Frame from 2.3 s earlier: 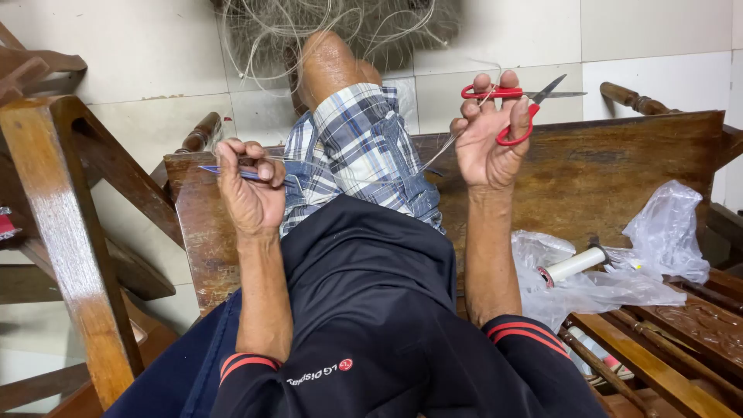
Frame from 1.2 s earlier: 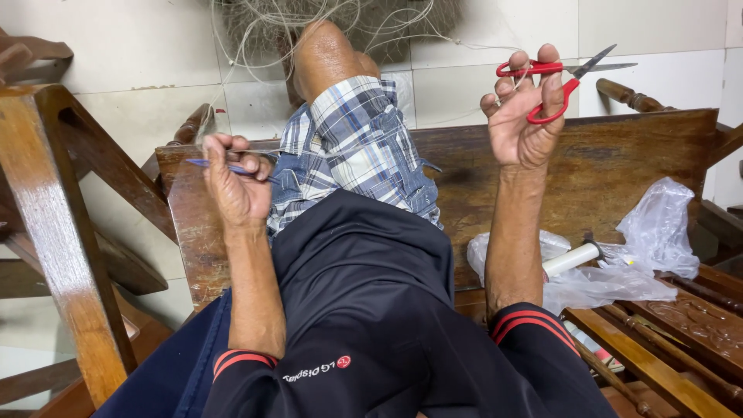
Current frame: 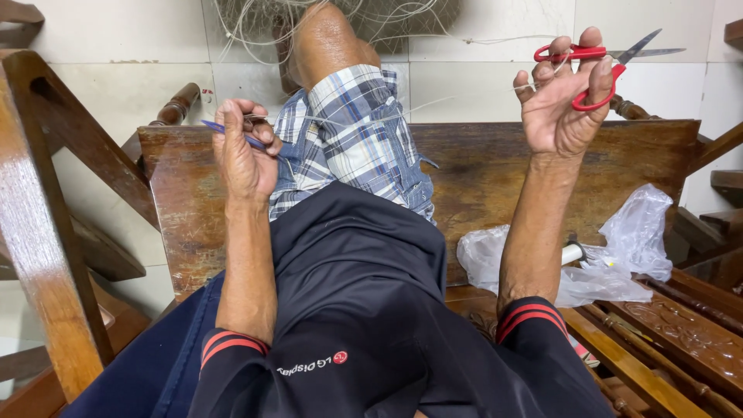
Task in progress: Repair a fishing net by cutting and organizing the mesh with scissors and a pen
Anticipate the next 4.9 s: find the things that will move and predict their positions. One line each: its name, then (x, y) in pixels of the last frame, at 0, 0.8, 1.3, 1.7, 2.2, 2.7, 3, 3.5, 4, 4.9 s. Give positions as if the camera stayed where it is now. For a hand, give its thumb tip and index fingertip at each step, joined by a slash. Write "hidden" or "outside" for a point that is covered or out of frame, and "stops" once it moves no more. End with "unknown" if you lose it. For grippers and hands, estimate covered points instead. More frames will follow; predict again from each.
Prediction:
red-handled scissors: (609, 60) (492, 156) (497, 181) (502, 187) stops
blue pen-like netting needle: (244, 138) (254, 146) (256, 146) (255, 151) (262, 153) (270, 164) (259, 169) (234, 173) (248, 161) (255, 160)
translucent nylon fishing net: (337, 16) (336, 15) outside outside outside outside outside outside outside outside
left hand: (226, 103)/(248, 108) (251, 114)/(268, 120) (252, 116)/(269, 122) (255, 120)/(268, 125) (258, 120)/(273, 124) (268, 132)/(285, 135) (255, 141)/(275, 142) (220, 145)/(242, 141) (231, 127)/(253, 123) (239, 127)/(258, 123)
right hand: (606, 62)/(590, 33) (469, 158)/(489, 151) (489, 197)/(502, 181) (501, 205)/(509, 196) (491, 207)/(499, 207) (404, 186)/(379, 191) (380, 125)/(333, 128) (397, 96)/(384, 78) (484, 121)/(477, 112) (496, 120)/(491, 110)

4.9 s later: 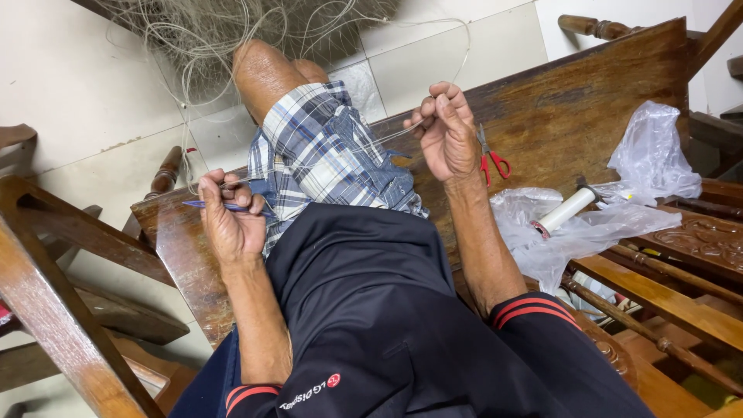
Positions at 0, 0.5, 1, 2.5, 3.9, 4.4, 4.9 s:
blue pen-like netting needle: (226, 207) (229, 207) (229, 209) (250, 196) (244, 124) (120, 112) (52, 192)
translucent nylon fishing net: (238, 26) (242, 26) (251, 17) (243, 39) (214, 23) (200, 4) (189, 6)
left hand: (202, 182)/(218, 172) (204, 181)/(220, 172) (202, 183)/(218, 172) (256, 166)/(272, 157) (253, 93)/(262, 94) (122, 78)/(138, 76) (47, 152)/(64, 156)
right hand: (441, 95)/(434, 87) (443, 95)/(437, 87) (445, 93)/(437, 82) (373, 176)/(354, 174) (434, 121)/(414, 124) outside outside

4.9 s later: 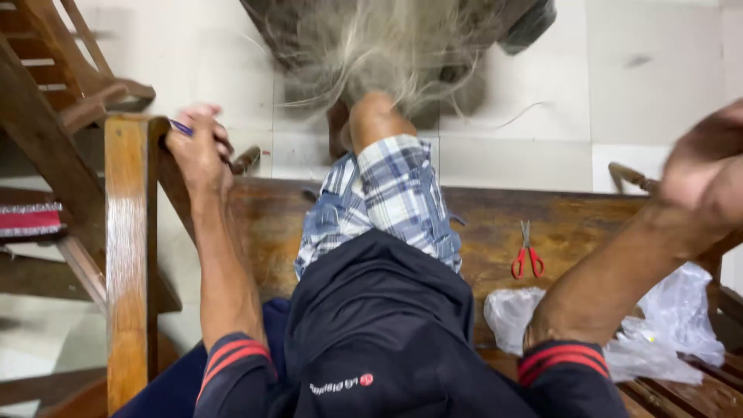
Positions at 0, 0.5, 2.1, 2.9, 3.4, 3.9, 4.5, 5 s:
blue pen-like netting needle: (192, 134) (262, 169) outside (70, 127) (128, 174) (135, 174) (167, 184) (146, 189)
translucent nylon fishing net: (377, 46) (379, 42) (370, 28) (383, 41) (393, 45) (382, 37) (374, 39) (362, 33)
left hand: (207, 104)/(214, 111) (257, 152)/(275, 152) outside (24, 81)/(39, 80) (102, 136)/(110, 140) (110, 137)/(120, 141) (148, 149)/(173, 145) (141, 158)/(155, 161)
right hand: (720, 143)/(724, 131) (644, 83)/(615, 94) (734, 44)/(701, 41) (620, 126)/(610, 126) (561, 155)/(557, 153) (634, 145)/(627, 144) (623, 132)/(624, 134) (600, 126)/(600, 127)

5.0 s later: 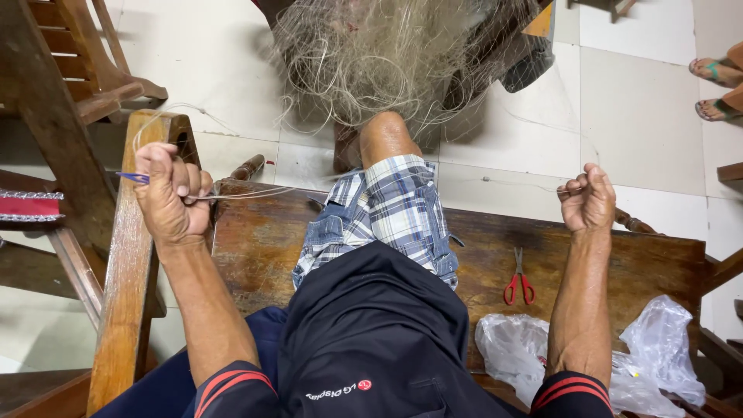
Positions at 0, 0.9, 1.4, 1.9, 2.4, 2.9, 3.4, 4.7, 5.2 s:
blue pen-like netting needle: (157, 182) (150, 201) (152, 207) (150, 230) (127, 192) (215, 167) (291, 192) (335, 90) (332, 100)
translucent nylon fishing net: (377, 58) (398, 64) (398, 60) (414, 54) (392, 55) (399, 57) (398, 51) (395, 42) (390, 46)
left hand: (157, 152)/(169, 156) (112, 170)/(134, 170) (109, 175)/(133, 175) (105, 203)/(131, 201) (86, 154)/(107, 159) (209, 131)/(213, 135) (298, 169)/(311, 169) (316, 45)/(336, 56) (316, 59)/(334, 67)
right hand: (587, 162)/(588, 164) (505, 150)/(501, 152) (509, 180)/(503, 177) (408, 114)/(344, 91) (502, 49)/(496, 35) (516, 76)/(505, 77) (501, 72)/(485, 75) (465, 88)/(456, 97) (463, 82)/(452, 94)

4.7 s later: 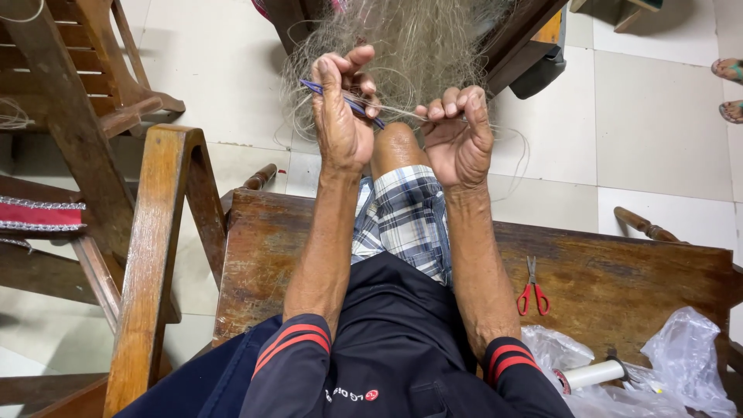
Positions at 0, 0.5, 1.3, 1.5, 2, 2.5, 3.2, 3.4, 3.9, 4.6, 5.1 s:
blue pen-like netting needle: (342, 103) (340, 112) (329, 104) (340, 108) (344, 107) (336, 110) (335, 107) (333, 106) (323, 102) (325, 96) (328, 94)
translucent nylon fishing net: (401, 56) (397, 59) (400, 55) (403, 50) (401, 35) (403, 42) stops
left hand: (324, 61)/(344, 70) (324, 73)/(342, 81) (317, 66)/(337, 74) (325, 69)/(343, 77) (324, 68)/(346, 73) (326, 69)/(346, 73) (313, 66)/(336, 74) (312, 66)/(334, 74) (304, 59)/(323, 69) (323, 55)/(337, 69) (309, 52)/(330, 64)
right hand: (471, 99)/(462, 108) (470, 93)/(459, 104) (465, 87)/(454, 103) (473, 88)/(463, 104) (464, 83)/(454, 99) (476, 92)/(463, 104) (466, 96)/(455, 104) (457, 96)/(448, 99) (448, 91)/(447, 95) (450, 90)/(446, 95) (435, 77)/(431, 76)

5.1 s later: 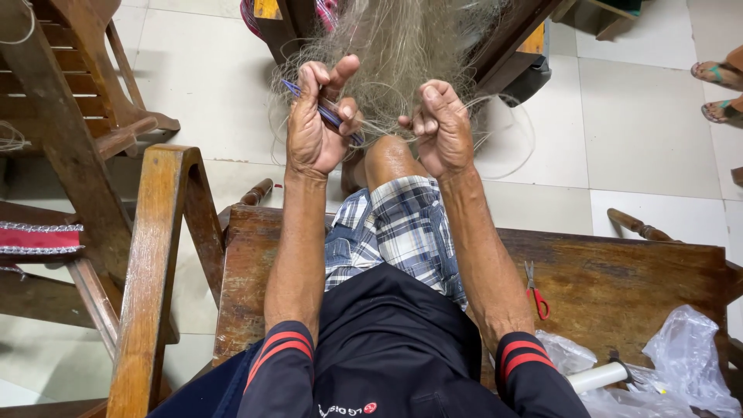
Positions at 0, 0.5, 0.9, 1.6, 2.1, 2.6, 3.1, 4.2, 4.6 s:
translucent nylon fishing net: (395, 60) (398, 59) (399, 55) (399, 51) (396, 53) (402, 53) (406, 47) (392, 55) (391, 54)
right hand: (426, 90)/(423, 89) (447, 88)/(442, 92) (450, 72)/(439, 80) (419, 69)/(426, 64) (433, 95)/(409, 89) (434, 131)/(431, 130) (402, 80)/(398, 57) (411, 40)/(413, 55) (412, 36)/(412, 52)

